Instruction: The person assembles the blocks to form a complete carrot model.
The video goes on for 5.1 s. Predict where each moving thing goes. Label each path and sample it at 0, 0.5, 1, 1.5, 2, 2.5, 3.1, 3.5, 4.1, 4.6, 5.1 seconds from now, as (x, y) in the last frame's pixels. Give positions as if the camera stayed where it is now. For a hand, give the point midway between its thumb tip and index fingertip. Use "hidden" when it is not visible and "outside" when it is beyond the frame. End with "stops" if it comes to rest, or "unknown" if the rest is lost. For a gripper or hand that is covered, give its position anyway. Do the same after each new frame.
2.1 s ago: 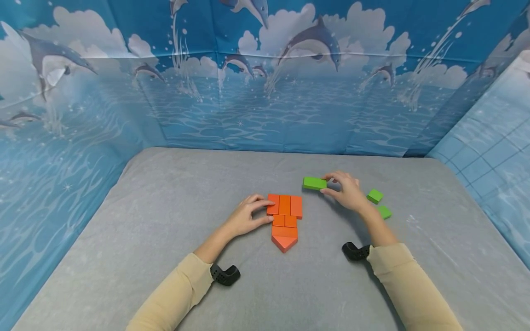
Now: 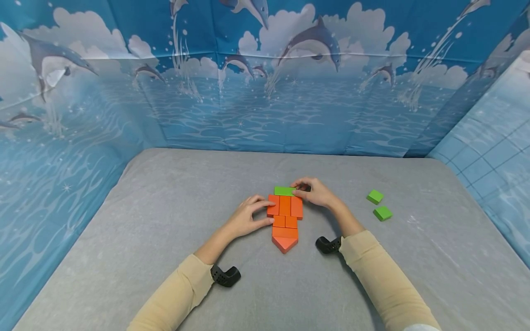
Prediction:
small green square block: (375, 197) (375, 197) (375, 197) (375, 196) (375, 196) (338, 181) (302, 183) (299, 184) stops
right hand: (300, 191) (315, 179) (368, 184) (384, 194) (383, 194) (347, 180) (311, 183) (307, 184) (307, 185) (322, 180) (368, 191)

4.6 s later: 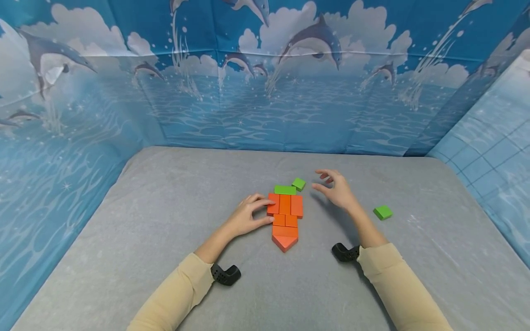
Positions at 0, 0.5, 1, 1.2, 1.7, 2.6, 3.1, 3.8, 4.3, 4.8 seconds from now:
small green square block: (383, 212) (383, 212) (383, 212) (383, 212) (383, 212) (330, 178) (295, 176) (277, 178) (274, 179) (273, 180)
right hand: (322, 179) (368, 190) (390, 208) (392, 212) (393, 213) (339, 179) (303, 176) (284, 177) stops

